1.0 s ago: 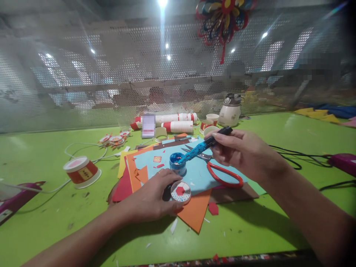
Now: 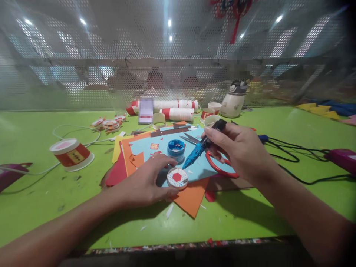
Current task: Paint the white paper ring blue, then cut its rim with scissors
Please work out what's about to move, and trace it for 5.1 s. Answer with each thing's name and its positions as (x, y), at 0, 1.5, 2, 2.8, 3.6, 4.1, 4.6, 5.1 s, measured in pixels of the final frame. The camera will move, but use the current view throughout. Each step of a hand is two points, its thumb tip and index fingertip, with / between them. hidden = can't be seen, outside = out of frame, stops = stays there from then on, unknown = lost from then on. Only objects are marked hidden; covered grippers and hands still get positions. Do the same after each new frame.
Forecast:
black marker coated in blue paint: (204, 145) (187, 157) (187, 156) (187, 157) (186, 157) (186, 160) (193, 154) (191, 157)
right hand: (202, 129)/(211, 144) (185, 153)/(187, 158) (185, 153)/(187, 158) (185, 154)/(188, 158) (185, 154)/(187, 159) (183, 159)/(185, 162) (189, 151)/(192, 158) (186, 153)/(191, 161)

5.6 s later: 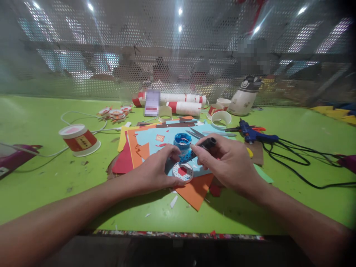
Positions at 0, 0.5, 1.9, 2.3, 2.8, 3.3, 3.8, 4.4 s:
right hand: (192, 146)/(197, 154) (192, 148)/(196, 154) (193, 147)/(199, 156) (193, 148)/(198, 156) (192, 148)/(199, 157) (192, 148)/(203, 160) stops

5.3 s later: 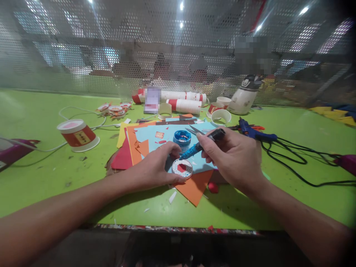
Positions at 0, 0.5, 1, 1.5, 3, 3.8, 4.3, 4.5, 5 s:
right hand: (198, 135)/(205, 151) (202, 128)/(209, 146) (204, 125)/(210, 143) (202, 128)/(209, 145) (189, 141)/(198, 152) (195, 136)/(203, 149) (192, 139)/(201, 151) (190, 142)/(200, 152) (199, 132)/(210, 147)

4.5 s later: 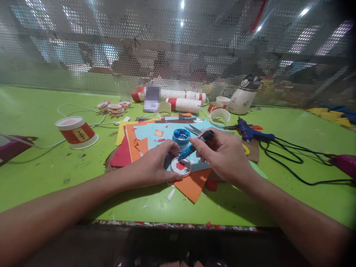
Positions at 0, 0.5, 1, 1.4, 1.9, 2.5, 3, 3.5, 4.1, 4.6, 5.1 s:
black marker coated in blue paint: (195, 146) (203, 140) (199, 143) (204, 141) (206, 138) (203, 141) (199, 142) (207, 137) (194, 146) (193, 147) (190, 149)
right hand: (189, 140)/(198, 151) (198, 130)/(209, 145) (195, 133)/(203, 146) (200, 130)/(210, 146) (203, 125)/(213, 142) (202, 126)/(210, 144) (198, 133)/(200, 139) (207, 125)/(211, 141) (192, 138)/(195, 146) (190, 142)/(193, 148) (185, 146)/(191, 152)

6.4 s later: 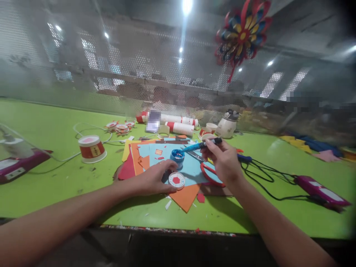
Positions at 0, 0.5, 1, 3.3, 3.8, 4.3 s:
black marker coated in blue paint: (202, 145) (195, 147) (191, 146) (185, 151) (185, 154) (187, 150)
left hand: (178, 190)/(177, 171) (180, 185)/(177, 171) (167, 157)/(165, 160) (134, 107)/(131, 108) unknown
right hand: (206, 141)/(205, 142) (200, 141)/(198, 146) (190, 139)/(194, 150) (177, 159)/(185, 146) (176, 166)/(180, 152) (176, 162)/(179, 149)

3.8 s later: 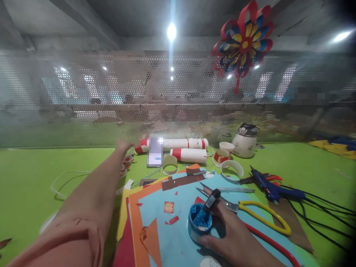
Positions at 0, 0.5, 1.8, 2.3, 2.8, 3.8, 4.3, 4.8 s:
black marker coated in blue paint: (208, 206) (211, 202) outside outside outside outside outside outside
small jar of blue paint: (200, 224) (202, 219) outside outside outside outside outside outside
right hand: (201, 239)/(198, 201) (199, 233)/(197, 199) outside outside outside outside unknown

